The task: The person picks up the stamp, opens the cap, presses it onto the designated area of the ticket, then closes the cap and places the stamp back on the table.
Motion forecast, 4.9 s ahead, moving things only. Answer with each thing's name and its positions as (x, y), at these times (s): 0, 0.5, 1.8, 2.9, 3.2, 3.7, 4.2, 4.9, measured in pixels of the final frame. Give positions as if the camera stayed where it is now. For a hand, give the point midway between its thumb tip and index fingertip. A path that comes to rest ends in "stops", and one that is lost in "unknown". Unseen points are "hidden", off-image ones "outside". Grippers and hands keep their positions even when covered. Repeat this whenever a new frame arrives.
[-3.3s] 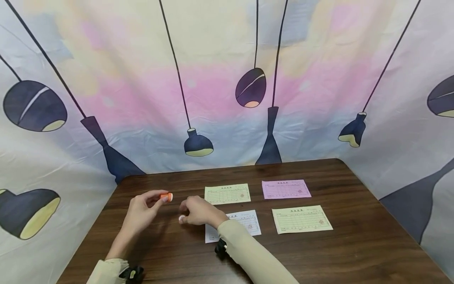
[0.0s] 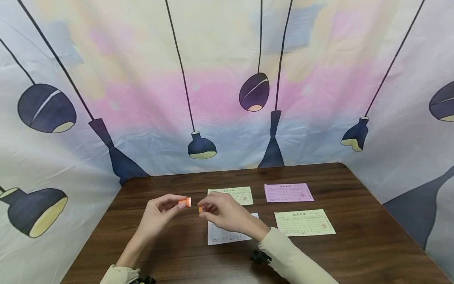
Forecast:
orange stamp body: (184, 203) (198, 210) (224, 215) (223, 217) (222, 218) (221, 219) (219, 217) (192, 210)
orange stamp cap: (201, 210) (218, 211) (232, 215) (229, 217) (228, 218) (228, 218) (225, 217) (197, 211)
left hand: (179, 203) (194, 210) (219, 216) (220, 217) (220, 218) (219, 219) (216, 216) (189, 209)
right hand: (193, 213) (210, 217) (224, 219) (222, 220) (220, 220) (220, 222) (222, 221) (232, 216)

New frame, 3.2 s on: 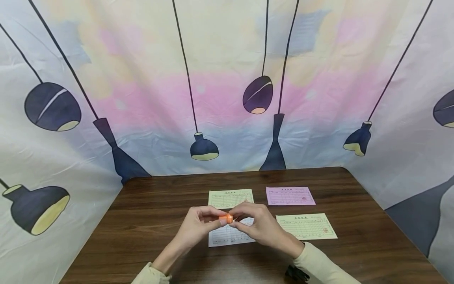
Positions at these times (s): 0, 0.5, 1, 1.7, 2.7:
orange stamp body: (223, 219) (223, 220) (221, 218) (193, 211) (189, 216)
orange stamp cap: (230, 219) (229, 220) (227, 218) (198, 212) (192, 219)
left hand: (222, 220) (221, 220) (218, 218) (190, 210) (189, 217)
right hand: (222, 222) (222, 224) (223, 223) (234, 218) (241, 213)

